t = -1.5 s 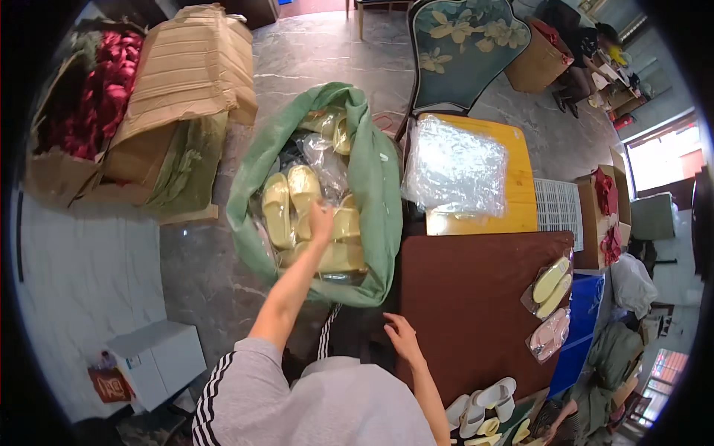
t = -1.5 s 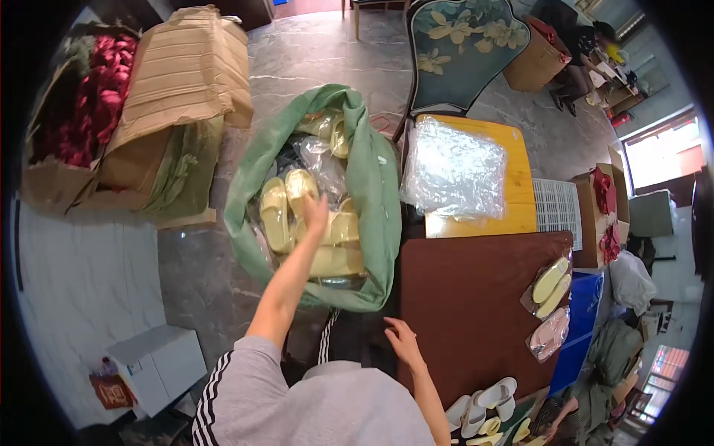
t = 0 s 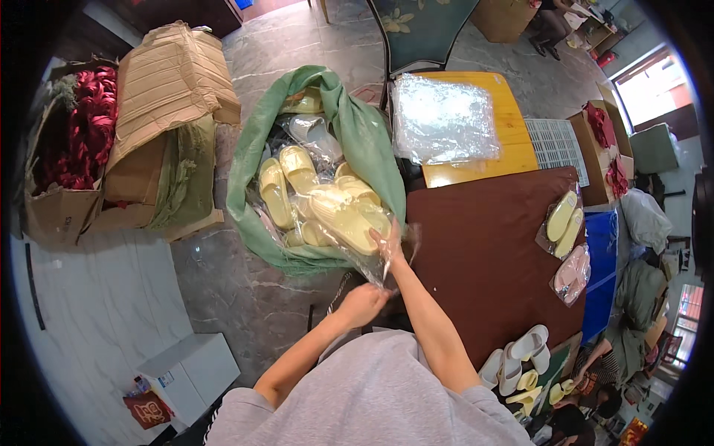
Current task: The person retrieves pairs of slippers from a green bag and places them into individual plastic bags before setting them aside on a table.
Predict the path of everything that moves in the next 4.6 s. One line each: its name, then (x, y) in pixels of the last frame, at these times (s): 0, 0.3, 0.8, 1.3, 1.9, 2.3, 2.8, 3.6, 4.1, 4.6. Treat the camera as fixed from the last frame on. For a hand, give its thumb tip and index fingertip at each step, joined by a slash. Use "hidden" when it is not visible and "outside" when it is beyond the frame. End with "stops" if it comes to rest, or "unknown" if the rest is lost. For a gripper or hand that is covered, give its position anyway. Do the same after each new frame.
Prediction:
pair of yellow slippers: (349, 216) (341, 223) (429, 246) (507, 356) (526, 396) (530, 383) stops
clear plastic bag: (363, 234) (361, 239) (458, 271) (466, 268) (475, 283) (488, 145) (435, 119) (443, 122) stops
bunch of bagged yellow slippers: (290, 192) (290, 192) (290, 192) (290, 192) (290, 192) (290, 192) (290, 192) (306, 198) (317, 202) (314, 203)
left hand: (386, 295)/(387, 294) (392, 305)/(395, 301) (354, 213)/(352, 198) (405, 200)/(416, 179) (447, 262)/(466, 246) (452, 133)/(446, 104) (402, 128)/(389, 105) (280, 207)/(265, 212) (296, 217)/(289, 211) (309, 221)/(314, 226)
right hand: (368, 231)/(389, 214) (364, 236)/(376, 220) (458, 288)/(460, 275) (495, 387)/(500, 381) (508, 397)/(507, 399) (461, 362)/(463, 356) (443, 374)/(445, 370) (353, 231)/(360, 204) (377, 219)/(388, 217) (347, 219)/(354, 217)

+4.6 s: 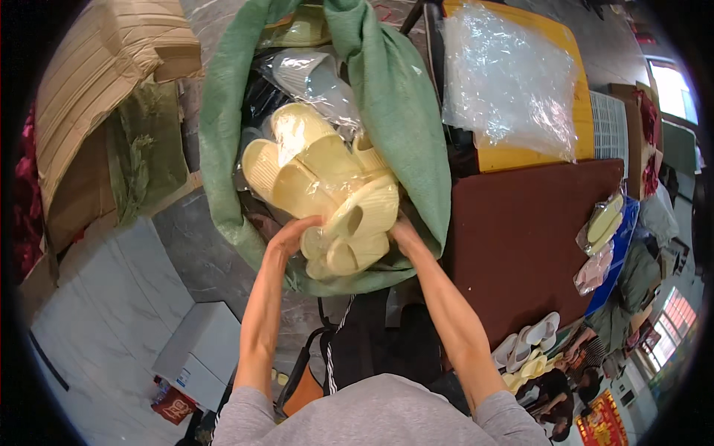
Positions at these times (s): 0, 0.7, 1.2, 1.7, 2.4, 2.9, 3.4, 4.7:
bunch of bagged yellow slippers: (326, 192) (292, 350) (550, 317) (554, 288) stops
bagged pair of yellow slippers: (370, 154) (409, 256) (420, 273) (420, 273) (452, 265) (562, 299) (517, 249) (517, 249)
bunch of bagged black and yellow slippers: hidden hidden (319, 191) (319, 191) (319, 191) (314, 188) (327, 179) (306, 203)
pair of pink slippers: hidden hidden hidden hidden hidden (258, 219) (274, 221) (225, 252)
left hand: (320, 217)/(325, 217) (294, 388)/(278, 359) (530, 373)/(527, 362) (489, 299)/(489, 286) (277, 218)/(265, 204) (277, 225)/(248, 223) (283, 213)/(262, 206) (258, 266)/(239, 245)
right hand: (375, 213)/(381, 201) (377, 378)/(393, 325) (549, 379)/(554, 363) (529, 329)/(534, 320) (488, 311)/(499, 295) (542, 307)/(566, 291) (367, 205)/(378, 207) (323, 267)/(315, 238)

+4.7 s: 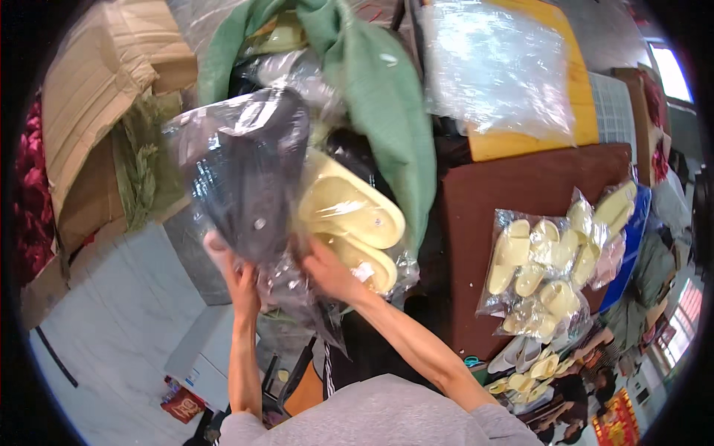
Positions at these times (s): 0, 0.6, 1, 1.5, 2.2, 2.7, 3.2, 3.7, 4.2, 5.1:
bunch of bagged black and yellow slippers: (279, 195) (586, 291) (574, 303) (558, 304) (528, 321) stops
pair of pink slippers: (220, 248) (511, 297) (550, 287) (543, 268) stops
clear plastic bag: (220, 250) (522, 314) (542, 300) (541, 277) stops
bunch of bagged gray and yellow slippers: (292, 76) (292, 76) (292, 76) (292, 76) (288, 103) (310, 99) (310, 140) (264, 223) (589, 320) (581, 277)
pair of yellow slippers: hidden hidden hidden hidden hidden hidden (310, 195) (325, 186) (616, 307) (555, 284)
clear plastic bag: hidden hidden hidden hidden hidden hidden hidden (325, 190) (606, 308) (547, 291)
left hand: (248, 260)/(232, 241) (537, 348)/(546, 310) (571, 298)/(584, 273) (380, 274)/(378, 261) (303, 125)/(269, 132) (310, 114)/(281, 106) (337, 177)/(336, 177) (293, 290)/(296, 269) (507, 380)/(521, 349) (344, 284)/(346, 275)
right hand: (305, 260)/(299, 232) (545, 362)/(548, 334) (572, 322)/(574, 314) (544, 332)/(552, 324) (383, 157)/(399, 147) (371, 134)/(392, 107) (342, 162)/(359, 129) (316, 274)/(309, 238) (548, 416)/(580, 406) (561, 337)/(573, 336)

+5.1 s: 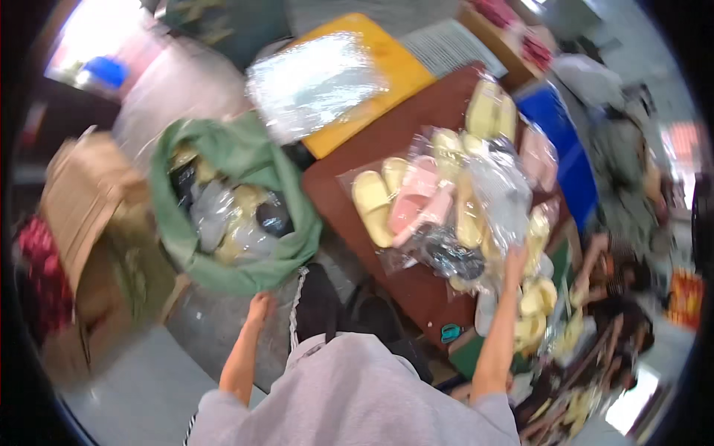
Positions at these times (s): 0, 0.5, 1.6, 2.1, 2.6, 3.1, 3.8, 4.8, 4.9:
bunch of bagged gray and yellow slippers: (496, 190) (494, 204) stops
pair of yellow slippers: (473, 212) (490, 219) (490, 219) (490, 219) (490, 219) (490, 219) (490, 219) (442, 282) (435, 287)
clear plastic bag: (473, 223) (481, 234) (481, 234) (481, 234) (481, 234) (481, 234) (481, 234) (441, 294) (435, 298)
left hand: (278, 288)/(280, 283) (330, 279)/(334, 276) (357, 293)/(352, 292) (367, 279)/(367, 272) (370, 275)/(364, 267) (378, 294)/(382, 283) (363, 302)/(362, 297) (405, 339)/(411, 336) (401, 346)/(407, 344)
right hand: (517, 253)/(531, 245) (392, 308)/(392, 300) (369, 309)/(370, 297) (385, 300)/(394, 296) (384, 301)/(398, 296) (396, 382)/(400, 378) (398, 371)/(397, 365) (426, 363)/(432, 356) (428, 366)/(435, 359)

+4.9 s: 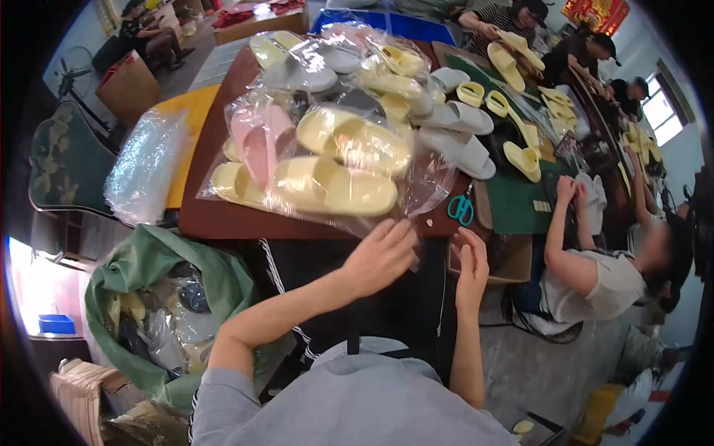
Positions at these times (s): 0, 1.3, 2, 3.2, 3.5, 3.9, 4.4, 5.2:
pair of pink slippers: (260, 138) (260, 138) (260, 138) (260, 138) (265, 137) (257, 140) (345, 219) (357, 206)
clear plastic bag: (261, 143) (261, 143) (261, 143) (261, 143) (269, 144) (261, 151) (325, 201) (345, 190)
pair of yellow slippers: (344, 163) (359, 257) (352, 263) (523, 117) (509, 115) stops
clear plastic bag: (359, 173) (377, 263) (369, 264) (357, 251) stops
left hand: (401, 264)/(404, 252) (318, 235)/(318, 232) (299, 237)/(306, 244) (290, 223)/(273, 214) (285, 173)/(259, 158) (246, 162)/(248, 148) (367, 257)/(348, 235) (330, 214)/(309, 178)
right hand: (468, 246)/(462, 231) (399, 267)/(412, 254) (389, 282)/(387, 271) (526, 160)/(530, 157) (390, 251)/(384, 237) (395, 271)/(388, 260) (400, 255)/(396, 246) (400, 233)/(397, 218)

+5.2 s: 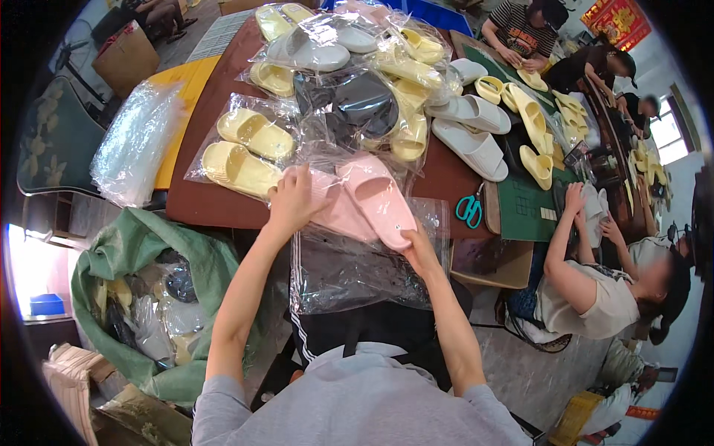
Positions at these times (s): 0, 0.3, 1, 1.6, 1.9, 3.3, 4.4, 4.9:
bagged pair of yellow slippers: (248, 152) (248, 152) (248, 152) (248, 152) (248, 152) (248, 152) (241, 184) (373, 257)
pair of pink slippers: (359, 201) (366, 218) (392, 248) (401, 245) (396, 245) (519, 107) stops
clear plastic bag: (351, 187) (342, 202) (354, 222) (358, 242) (363, 239) (366, 256) (365, 263) (376, 271)
clear plastic bag: (368, 265) (368, 265) (368, 265) (368, 265) (368, 265) (364, 265) (365, 271) (376, 279)
left hand: (328, 206)/(307, 165) (335, 215)/(311, 172) (298, 243)/(283, 222) (310, 228)/(307, 205) (329, 218)/(317, 193) (310, 274)/(308, 242) (214, 144)/(218, 139) (400, 341)/(405, 318)
right hand: (403, 232)/(400, 214) (425, 252)/(418, 229) (434, 280)/(430, 255) (446, 262)/(439, 240) (440, 265)/(436, 245) (441, 281)/(450, 256) (430, 285)/(433, 264) (432, 287)/(434, 272)

